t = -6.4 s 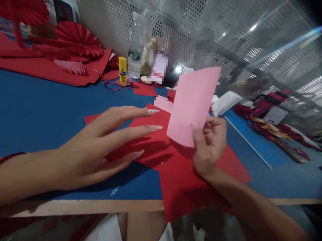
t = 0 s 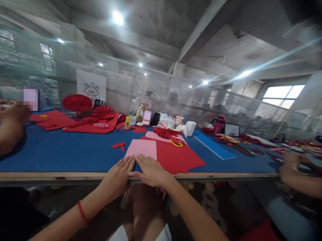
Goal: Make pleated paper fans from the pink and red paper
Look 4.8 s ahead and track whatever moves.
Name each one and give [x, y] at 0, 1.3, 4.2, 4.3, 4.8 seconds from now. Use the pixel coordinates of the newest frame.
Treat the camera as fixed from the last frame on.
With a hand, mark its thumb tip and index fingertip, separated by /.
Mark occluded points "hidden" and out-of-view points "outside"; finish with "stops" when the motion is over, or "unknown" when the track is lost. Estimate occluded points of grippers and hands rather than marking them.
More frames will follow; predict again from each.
scissors with yellow and red handles: [176, 142] [176, 142] [168, 143] [169, 145] [156, 152]
red pleated paper fan: [164, 133] [164, 133] [148, 136] [133, 149] [133, 149]
left hand: [126, 180]/[136, 161] [136, 179]/[142, 162] [108, 205]/[111, 219] [111, 200]/[113, 210] [114, 193]/[114, 199]
right hand: [129, 174]/[134, 157] [147, 170]/[148, 172] [167, 142]/[169, 148] [169, 143]/[168, 150] [163, 150]/[148, 162]

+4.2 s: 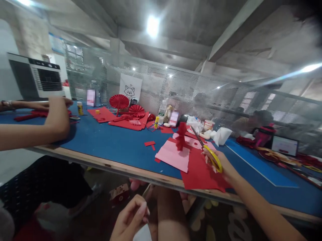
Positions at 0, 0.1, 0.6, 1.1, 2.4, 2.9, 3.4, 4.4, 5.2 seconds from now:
scissors with yellow and red handles: [205, 150] [207, 152] [198, 158] [184, 167] [177, 138] [176, 138] stops
red pleated paper fan: [181, 137] [167, 149] stops
left hand: [146, 203]/[147, 218] [148, 199]/[149, 209] [151, 192]/[150, 197] [155, 147]/[154, 158] [162, 119]/[157, 127] [160, 118]/[158, 126] [161, 121]/[159, 126] [161, 122]/[160, 126] [163, 123]/[162, 125]
right hand: [202, 148]/[203, 154] [207, 150]/[204, 157] [204, 158]/[184, 167] [183, 169]/[176, 187] [177, 133]/[171, 147] stops

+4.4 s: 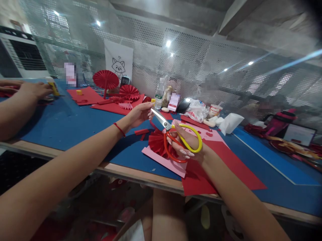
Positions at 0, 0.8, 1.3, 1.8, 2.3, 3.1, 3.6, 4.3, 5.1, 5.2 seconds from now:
scissors with yellow and red handles: [172, 131] [172, 131] [172, 131] [178, 123] [190, 117] [175, 119] [195, 118] [191, 119] [188, 122] [181, 125]
left hand: [155, 104]/[153, 109] [157, 105]/[156, 108] [156, 105]/[155, 106] [155, 102]/[157, 101] [156, 104]/[158, 107] [152, 88]/[157, 92] [147, 137]/[144, 135] [147, 133]/[146, 138] [157, 117]/[149, 122] [158, 109]/[151, 116]
right hand: [176, 120]/[168, 141] [174, 120]/[168, 142] [171, 122]/[171, 143] [186, 113]/[170, 132] [192, 108]/[179, 123] [170, 121]/[173, 131] [188, 113]/[181, 125] [184, 114]/[178, 126] [178, 117]/[179, 127] [171, 123]/[176, 129]

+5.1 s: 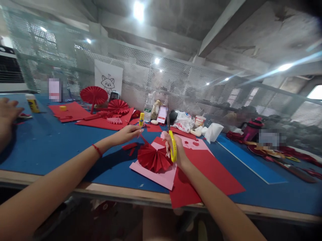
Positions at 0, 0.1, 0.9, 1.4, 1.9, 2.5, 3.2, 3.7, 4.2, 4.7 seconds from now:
pink paper sheet: [155, 171] [155, 171] [155, 171] [155, 171] [155, 171] [155, 171] [162, 152] [173, 150] [168, 142] [172, 133]
scissors with yellow and red handles: [171, 137] [165, 140] [158, 142] [158, 141] [160, 139] [201, 151] [215, 153] stops
red pleated paper fan: [154, 158] [154, 158] [154, 158] [154, 158] [154, 158] [154, 158] [159, 132] [154, 132] stops
left hand: [146, 132]/[138, 137] [146, 125]/[139, 131] [146, 123]/[143, 127] [146, 121]/[140, 128] [146, 121]/[141, 129] [136, 127]/[132, 121] [159, 138]/[162, 137] [168, 156]/[170, 154] [159, 150]/[163, 150] [156, 156]/[169, 147]
right hand: [164, 132]/[166, 140] [158, 137]/[164, 142] [155, 145]/[163, 143] [155, 144]/[163, 143] [157, 143]/[166, 140] [202, 149]/[208, 149] [166, 166]/[168, 165] [182, 168]/[185, 168] [164, 161]/[168, 159] [188, 143]/[188, 144]

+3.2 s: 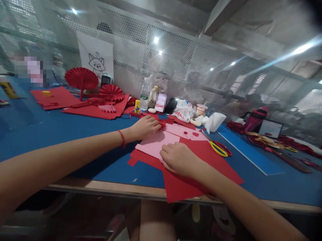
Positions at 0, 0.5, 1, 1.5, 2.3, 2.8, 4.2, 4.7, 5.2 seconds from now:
pink paper sheet: [157, 145] [170, 142] [165, 133] [169, 124] [135, 132] [147, 134] [158, 142] stops
left hand: [156, 129]/[159, 128] [163, 150]/[167, 147] [154, 142]/[159, 142] [149, 150]/[164, 142] [142, 152]/[160, 135] [147, 154]/[163, 148] [152, 151]/[150, 156] [151, 152]/[148, 152] [149, 153]/[152, 157]
right hand: [161, 159]/[164, 158] [178, 162]/[182, 161] [160, 154]/[164, 151] [186, 136]/[186, 137] [164, 151]/[158, 144] [164, 151]/[161, 151] [165, 152]/[170, 156] [164, 153]/[167, 157] [165, 154]/[168, 159]

